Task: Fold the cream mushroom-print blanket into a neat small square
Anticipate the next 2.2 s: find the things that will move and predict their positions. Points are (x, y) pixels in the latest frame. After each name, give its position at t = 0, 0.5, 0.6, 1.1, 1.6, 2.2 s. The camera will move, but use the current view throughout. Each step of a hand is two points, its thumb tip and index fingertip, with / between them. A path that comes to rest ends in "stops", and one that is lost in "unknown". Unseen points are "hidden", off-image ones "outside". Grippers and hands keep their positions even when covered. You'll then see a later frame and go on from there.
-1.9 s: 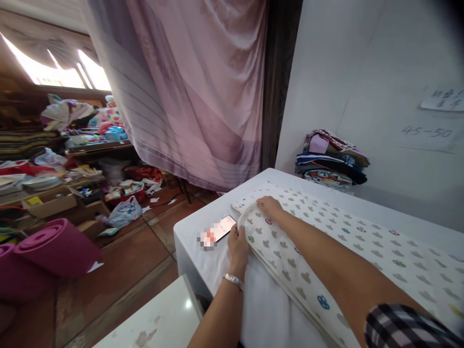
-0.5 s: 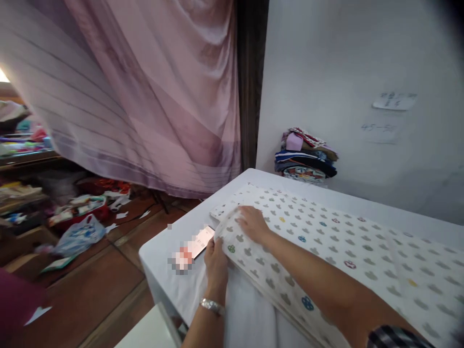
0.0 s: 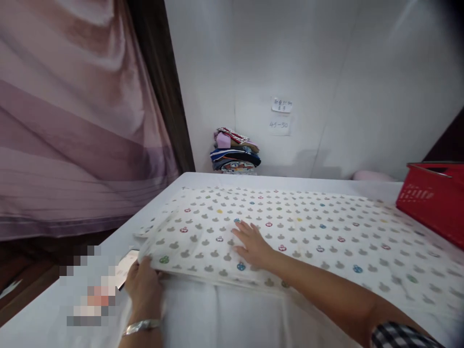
cream mushroom-print blanket: (308, 232) (324, 237) (337, 238) (335, 229) (337, 229) (357, 230)
left hand: (154, 257)/(155, 257) (221, 196)/(223, 197) (261, 196)/(262, 194) (379, 269)/(383, 263) (339, 271)/(345, 255) (319, 270)/(328, 265)
right hand: (235, 247)/(231, 231) (286, 241)/(281, 231) (309, 228)/(298, 223) (382, 254)/(377, 256) (381, 237)/(376, 232) outside

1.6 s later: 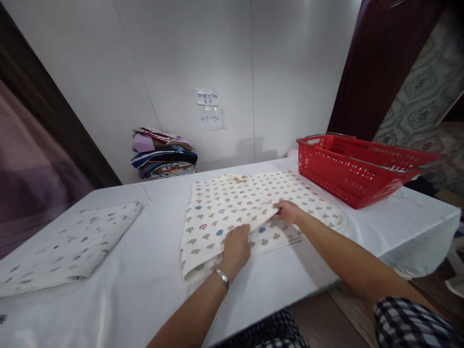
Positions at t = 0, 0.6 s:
cream mushroom-print blanket: (245, 208) (260, 203)
left hand: (244, 242)/(250, 227) (230, 248)/(241, 240)
right hand: (275, 203)/(272, 200) (333, 212)/(335, 209)

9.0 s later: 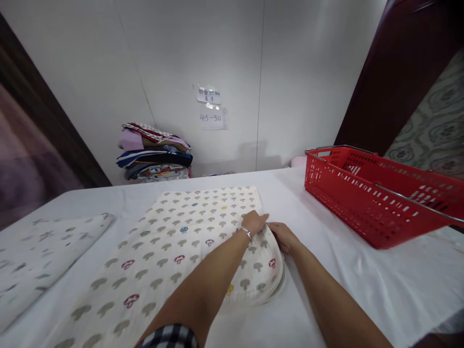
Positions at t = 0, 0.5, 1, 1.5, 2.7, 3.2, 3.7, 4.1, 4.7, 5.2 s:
cream mushroom-print blanket: (194, 240) (198, 240) (197, 239) (201, 239) (207, 238) (206, 239) (203, 239) (202, 235) (199, 234) (196, 240)
left hand: (267, 216)/(261, 220) (257, 218)/(259, 221) (258, 213)/(258, 219) (188, 215)/(184, 211) (154, 198)/(151, 201) (156, 198)/(151, 197) (157, 199)/(152, 197) (232, 207)/(232, 196) (264, 249)/(268, 235) (271, 307)/(273, 293)
right hand: (264, 227)/(262, 229) (270, 229)/(270, 231) (263, 218)/(261, 222) (263, 209)/(262, 210) (260, 204)/(260, 207) (259, 196)/(258, 198) (259, 193)/(258, 194) (259, 191)/(256, 192) (257, 193)/(256, 195) (272, 232)/(272, 233)

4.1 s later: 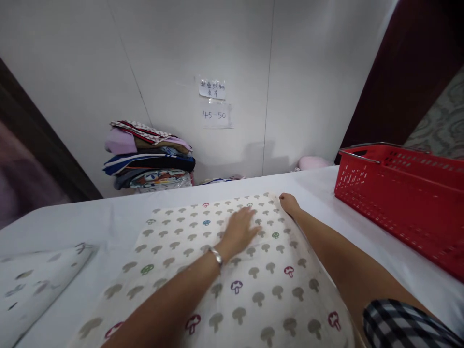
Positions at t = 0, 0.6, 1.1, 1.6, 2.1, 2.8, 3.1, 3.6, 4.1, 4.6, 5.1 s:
cream mushroom-print blanket: (218, 263) (216, 266) (219, 288) (219, 310) (219, 312) (222, 305) (221, 306) (221, 307) (218, 300) (218, 304) (218, 316)
left hand: (258, 225)/(254, 210) (322, 297)/(317, 268) outside outside outside outside outside outside outside (327, 342)/(323, 311) outside
right hand: (281, 199)/(278, 200) (281, 202)/(280, 205) (322, 264)/(321, 264) (362, 325)/(356, 316) (365, 341)/(353, 309) outside/(360, 312) outside/(358, 307) outside/(360, 311) (376, 341)/(366, 306) outside/(361, 317) outside/(380, 331)

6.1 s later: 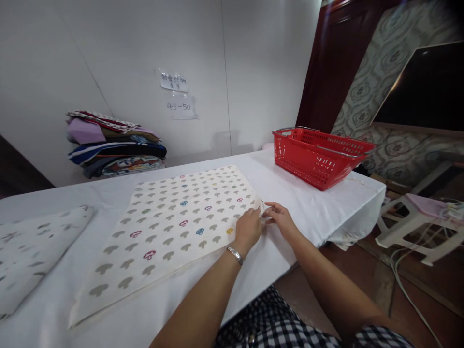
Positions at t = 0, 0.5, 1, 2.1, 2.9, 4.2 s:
left hand: (259, 219)/(262, 213) (252, 211)/(256, 205) (257, 216)/(261, 212) (260, 219)/(263, 215) (259, 223)/(262, 219) (247, 236)/(251, 233)
right hand: (267, 212)/(266, 204) (258, 218)/(263, 205) (266, 211)/(267, 202) (264, 207)/(266, 202) (263, 208)/(264, 200) (264, 218)/(263, 207)

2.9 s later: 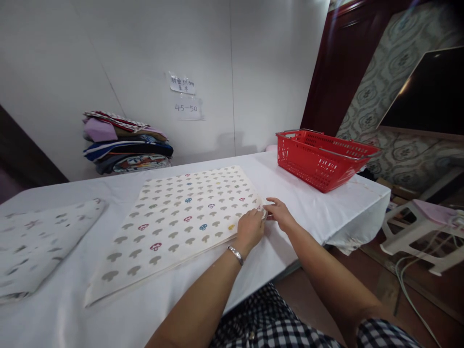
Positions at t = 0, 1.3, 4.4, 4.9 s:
left hand: (260, 221)/(263, 218) (247, 233)/(252, 231) (141, 248)/(142, 236) (160, 209)/(148, 203)
right hand: (264, 207)/(265, 200) (265, 217)/(264, 206) (271, 219)/(266, 213) (222, 179)/(225, 173)

